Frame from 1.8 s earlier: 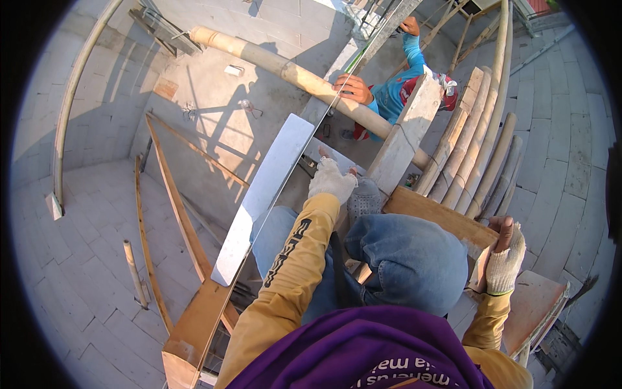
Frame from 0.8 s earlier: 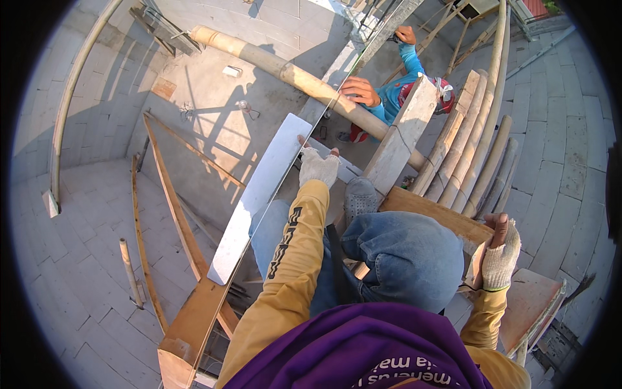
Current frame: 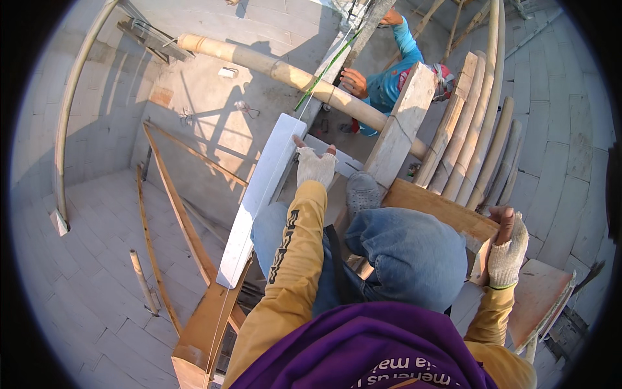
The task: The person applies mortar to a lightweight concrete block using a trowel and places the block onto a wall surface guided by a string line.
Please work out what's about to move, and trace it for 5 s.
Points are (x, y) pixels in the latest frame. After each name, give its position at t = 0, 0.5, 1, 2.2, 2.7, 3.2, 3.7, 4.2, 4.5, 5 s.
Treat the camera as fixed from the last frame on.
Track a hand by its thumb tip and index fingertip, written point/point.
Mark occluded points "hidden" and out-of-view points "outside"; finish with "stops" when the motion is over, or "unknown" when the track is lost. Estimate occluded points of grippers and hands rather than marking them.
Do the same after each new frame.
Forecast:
left hand: (332, 151)/(291, 138) (331, 153)/(289, 140) (326, 153)/(285, 139) (328, 157)/(289, 142) (330, 158)/(288, 143) (329, 159)/(287, 143) (330, 159)/(288, 141) (326, 158)/(288, 141) (319, 154)/(286, 138) (302, 160)/(276, 149)

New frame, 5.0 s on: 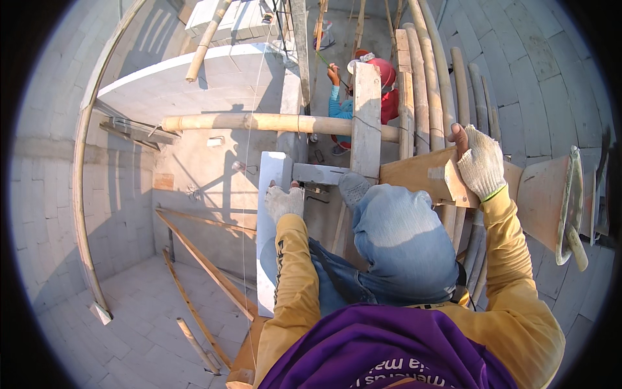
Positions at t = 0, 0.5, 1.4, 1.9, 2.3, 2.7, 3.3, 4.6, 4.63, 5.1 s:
left hand: (292, 183)/(270, 183) (301, 184)/(276, 184) (311, 191)/(277, 181) (302, 191)/(269, 182) (302, 194)/(270, 182) (304, 195)/(271, 183) (297, 212)/(270, 201) (288, 279)/(270, 286) (290, 279)/(269, 285) (298, 279)/(275, 282)
right hand: (457, 127)/(463, 144) (458, 124)/(460, 140) (460, 124)/(463, 141) (457, 124)/(460, 139) (456, 127)/(460, 142) (457, 132)/(459, 140) (432, 93)/(443, 104) (367, 98)/(372, 103) (367, 98)/(372, 103) (381, 100)/(388, 104)

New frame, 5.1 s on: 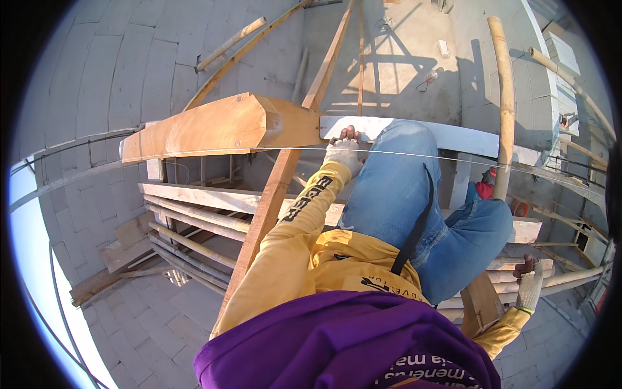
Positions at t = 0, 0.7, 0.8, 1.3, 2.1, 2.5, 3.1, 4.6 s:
left hand: (365, 160)/(355, 133) (332, 244)/(317, 227) (324, 272)/(311, 252) (320, 327)/(316, 280) (311, 319)/(314, 279) (306, 317)/(309, 279) (308, 303)/(321, 265) (323, 309)/(333, 272)
right hand: (530, 256)/(524, 259) (512, 290)/(514, 291) (501, 311)/(508, 310) (462, 322)/(490, 325) (457, 320)/(485, 323) (457, 312)/(482, 313) outside/(491, 388) outside

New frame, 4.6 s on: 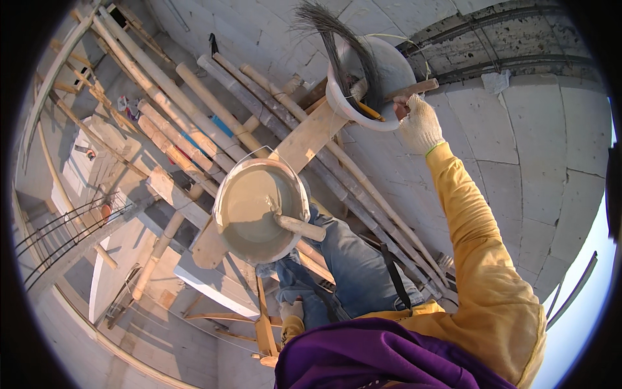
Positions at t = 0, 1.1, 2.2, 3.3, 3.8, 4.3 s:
right hand: (398, 108)/(399, 103) (375, 89)/(376, 88) (376, 73)/(377, 73) (362, 62)/(363, 61) (377, 87)/(379, 82) (390, 92)/(389, 86)

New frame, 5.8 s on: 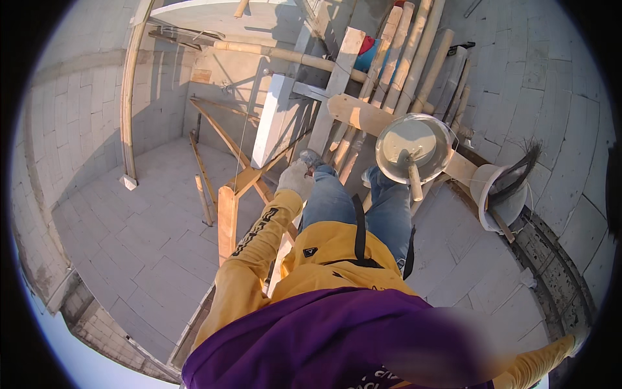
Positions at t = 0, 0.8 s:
left hand: (308, 175)/(304, 173) (258, 212)/(258, 217)
right hand: (584, 273)/(586, 281) (516, 166)/(524, 189)

